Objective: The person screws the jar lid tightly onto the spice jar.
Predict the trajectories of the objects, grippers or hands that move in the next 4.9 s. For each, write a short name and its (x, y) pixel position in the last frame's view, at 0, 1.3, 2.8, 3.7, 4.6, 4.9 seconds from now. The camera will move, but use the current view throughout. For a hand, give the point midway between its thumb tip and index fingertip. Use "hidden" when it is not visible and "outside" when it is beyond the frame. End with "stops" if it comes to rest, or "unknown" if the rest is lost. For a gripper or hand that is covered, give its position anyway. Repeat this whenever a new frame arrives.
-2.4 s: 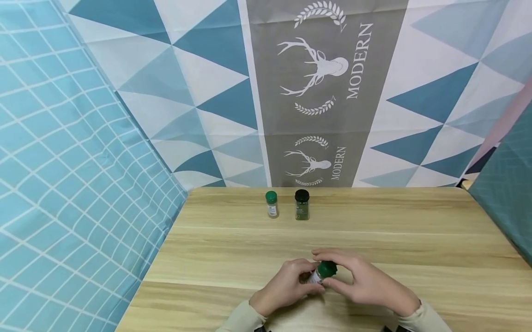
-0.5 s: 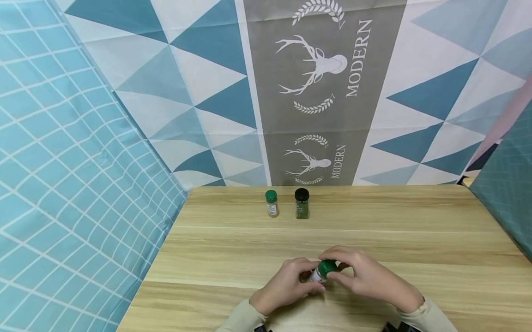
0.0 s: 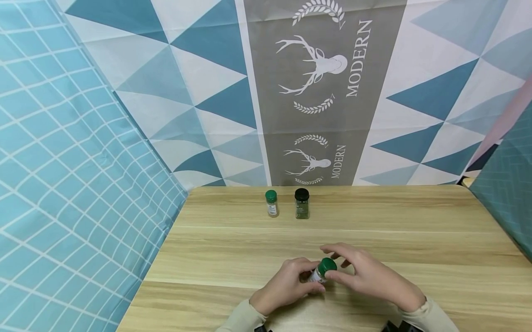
spice jar with green lid: (322, 271) (321, 273) (315, 274) (323, 261) (334, 245) (338, 241)
left hand: (324, 284) (324, 281) (317, 282) (321, 270) (332, 254) (335, 250)
right hand: (319, 263) (319, 271) (307, 271) (319, 258) (332, 242) (336, 238)

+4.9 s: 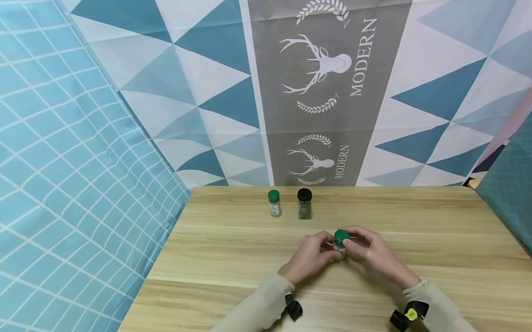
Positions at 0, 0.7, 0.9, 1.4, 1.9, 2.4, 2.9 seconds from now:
spice jar with green lid: (341, 242) (346, 233) (347, 231) (349, 227) (351, 223) (355, 216) (357, 209)
left hand: (338, 251) (344, 241) (345, 238) (346, 234) (348, 230) (353, 222) (354, 215)
right hand: (338, 239) (345, 230) (346, 227) (348, 223) (350, 217) (355, 210) (357, 203)

